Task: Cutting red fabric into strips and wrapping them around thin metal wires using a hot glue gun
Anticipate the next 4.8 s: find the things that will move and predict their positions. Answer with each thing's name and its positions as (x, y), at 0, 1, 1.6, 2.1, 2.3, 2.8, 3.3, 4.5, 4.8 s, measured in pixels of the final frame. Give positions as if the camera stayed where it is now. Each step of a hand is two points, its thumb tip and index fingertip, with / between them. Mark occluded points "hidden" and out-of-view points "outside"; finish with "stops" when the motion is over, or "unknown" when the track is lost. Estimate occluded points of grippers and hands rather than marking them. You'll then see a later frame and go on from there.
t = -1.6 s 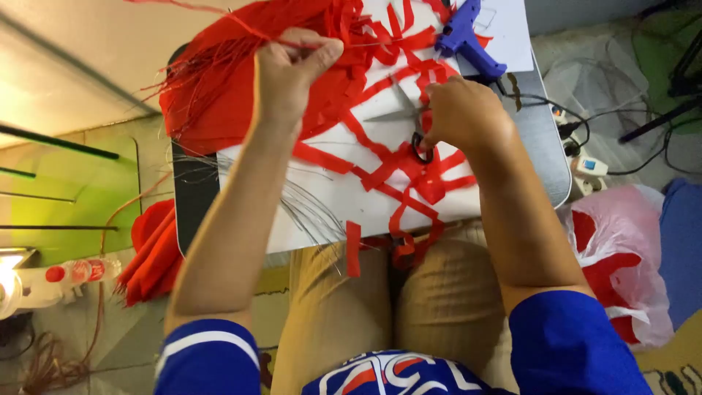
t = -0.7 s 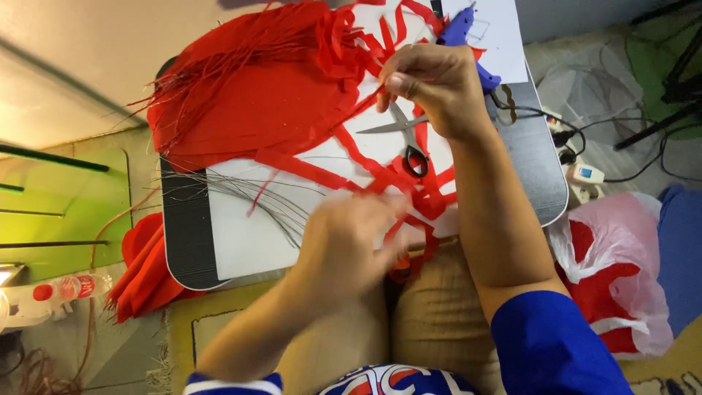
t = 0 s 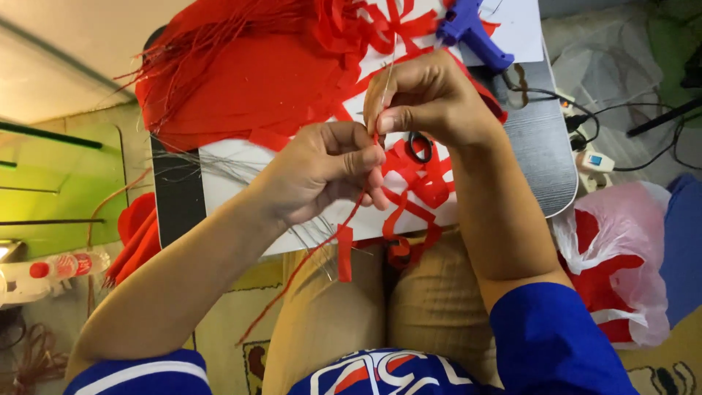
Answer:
red fabric-wrapped wire: (337, 232) (303, 206) (293, 185) (296, 232) (297, 179) (347, 187) (332, 187) (255, 169) (260, 161)
blue hot glue gun: (469, 30) (469, 30) (469, 30) (469, 30) (469, 30) (469, 30) (469, 30) (469, 30) (477, 16)
short red fabric strip: (344, 252) (344, 252) (344, 252) (344, 252) (344, 252) (344, 252) (344, 252) (331, 202) (431, 58)
left hand: (370, 153)/(369, 161) (346, 115)/(344, 115) (348, 120)/(348, 117) (338, 109)/(342, 106) (330, 107)/(356, 123) (339, 113)/(353, 115) (348, 116)/(350, 109) (293, 90)/(298, 81) (289, 85)/(294, 76)
right hand: (378, 130)/(381, 122) (361, 103)/(365, 103) (358, 110)/(359, 106) (359, 100)/(365, 103) (362, 96)/(363, 91) (362, 99)/(365, 98) (358, 101)/(363, 101) (364, 184)/(357, 181) (439, 60)/(430, 36)

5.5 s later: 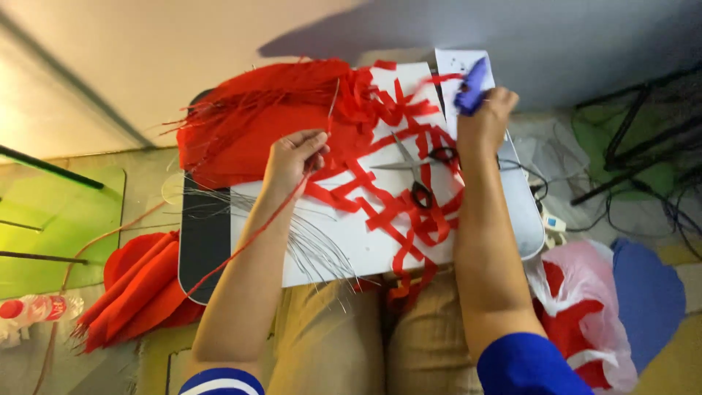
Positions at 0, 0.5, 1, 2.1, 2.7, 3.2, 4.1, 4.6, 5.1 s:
blue hot glue gun: (473, 88) (476, 86) (402, 130) (396, 137) (398, 137) (398, 138) (400, 135) (400, 136) (416, 125)
left hand: (322, 135)/(322, 132) (322, 126)/(323, 122) (325, 131)/(329, 129) (328, 134)/(333, 133) (330, 136)/(335, 135) stops
right hand: (467, 102)/(485, 101) (451, 124)/(449, 113) (396, 158)/(401, 160) (389, 161)/(395, 156) (391, 158)/(399, 155) (391, 158)/(399, 157) (393, 153)/(401, 155) (394, 156)/(398, 155) (401, 146)/(424, 129)

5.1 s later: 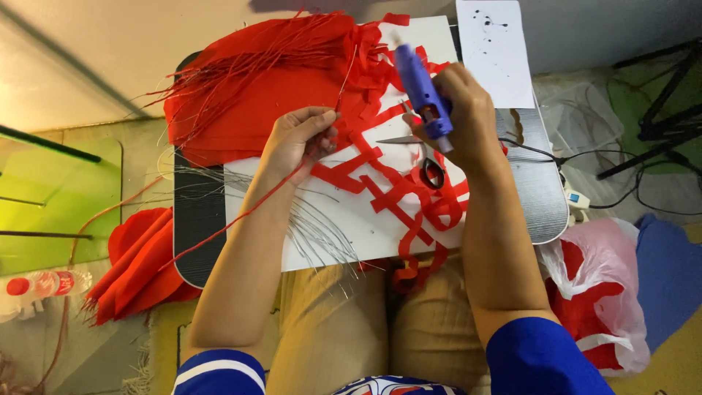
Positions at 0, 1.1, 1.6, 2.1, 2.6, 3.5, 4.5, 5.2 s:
red fabric-wrapped wire: (281, 184) (287, 186) (305, 198) (328, 189) (332, 189) (331, 190) (348, 174) (387, 164)
blue hot glue gun: (423, 94) (473, 93) stops
left hand: (328, 114)/(334, 114) (333, 115)/(337, 114) (337, 113)/(338, 111) (343, 111)/(340, 108) (339, 118)/(337, 113) (339, 115)/(334, 111) (354, 138)/(361, 137) (399, 138)/(407, 136)
right hand: (406, 120)/(432, 98) (356, 103)/(348, 96) (354, 100)/(352, 102) (357, 97)/(353, 100) (365, 95)/(353, 96) (374, 113)/(354, 87) (370, 103)/(371, 107) (415, 85)/(413, 91)

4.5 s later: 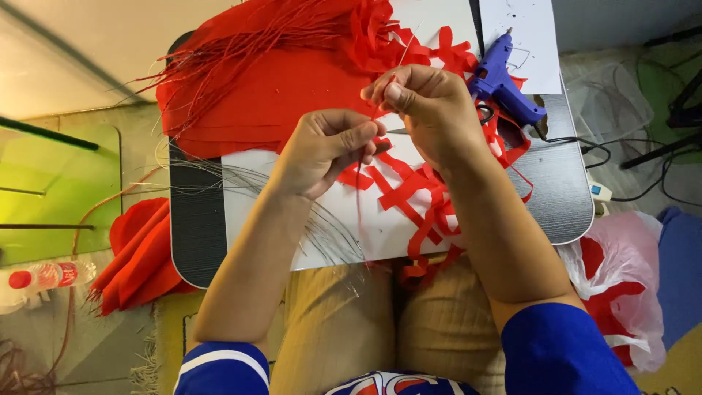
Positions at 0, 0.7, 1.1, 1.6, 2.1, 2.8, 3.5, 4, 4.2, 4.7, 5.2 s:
red fabric-wrapped wire: (359, 170) (402, 161) (414, 155) (423, 153) (417, 160) (429, 166) (442, 174) (434, 178) (439, 174) (420, 147) (383, 138)
left hand: (367, 131)/(375, 130) (417, 133)/(425, 130) (423, 104)/(440, 121) (435, 126)/(431, 120) (428, 131)/(442, 130) (432, 130)/(445, 133) (436, 129)/(434, 131) (427, 122)/(420, 128) (418, 111)/(429, 117) (414, 116)/(420, 115) (354, 64)/(359, 58)
right hand: (386, 92)/(387, 97) (439, 74)/(436, 81) (454, 66)/(456, 71) (457, 63)/(450, 60) (470, 69)/(463, 74) (461, 64)/(442, 78) (513, 12)/(497, 24) (422, 82)/(427, 81) (423, 77)/(420, 83) (414, 85)/(415, 83) (450, 53)/(445, 57)

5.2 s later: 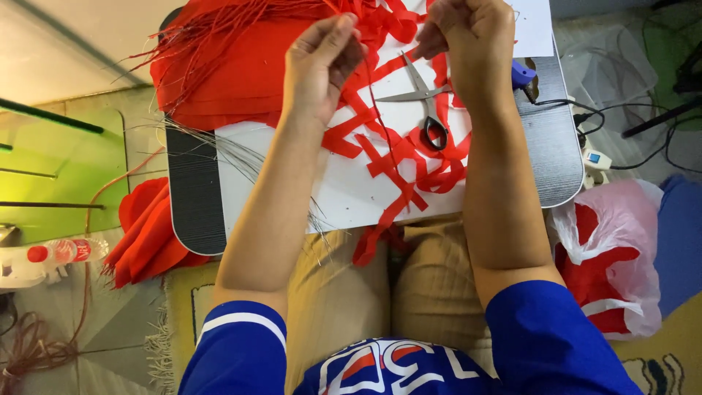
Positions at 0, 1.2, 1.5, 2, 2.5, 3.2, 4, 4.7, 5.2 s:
bundle of thin bare metal wires: (239, 156) (239, 156) (239, 156) (239, 156) (239, 156) (259, 177) (278, 175) (295, 173) (280, 179)
left hand: (341, 27)/(346, 20) (244, 14)/outside (305, 19)/(318, 16) (232, 24)/(255, 18) (248, 148)/(280, 126) (292, 168)/(296, 160) (301, 173)/(296, 166) (320, 172)/(318, 160) (376, 85)/(371, 59)
right hand: (438, 8)/(433, 13) (383, 70)/(373, 71) (397, 48)/(393, 40) (424, 11)/outside (420, 14)/(417, 11) (406, 22)/(404, 22) (404, 31)/(401, 33) (482, 10)/(493, 1) (462, 45)/(481, 16)

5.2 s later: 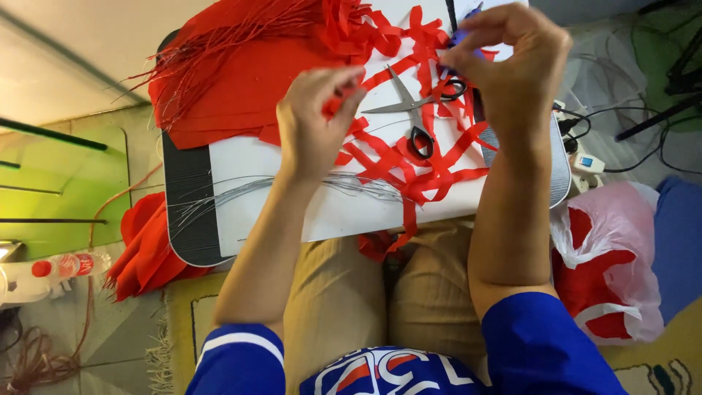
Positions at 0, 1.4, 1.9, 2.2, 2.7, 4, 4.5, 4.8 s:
left hand: (366, 91)/(360, 66) (381, 100)/(379, 87) (385, 94)/(379, 87) (385, 92)/(380, 88) (376, 86)/(376, 86) (372, 88)/(374, 93) (297, 53)/(314, 72) (313, 55)/(327, 89)
right hand: (448, 51)/(464, 23) (384, 89)/(412, 84) (384, 88)/(411, 86) (383, 88)/(411, 87) (379, 92)/(407, 89) (378, 102)/(401, 92) (417, 60)/(427, 58) (431, 43)/(430, 44)

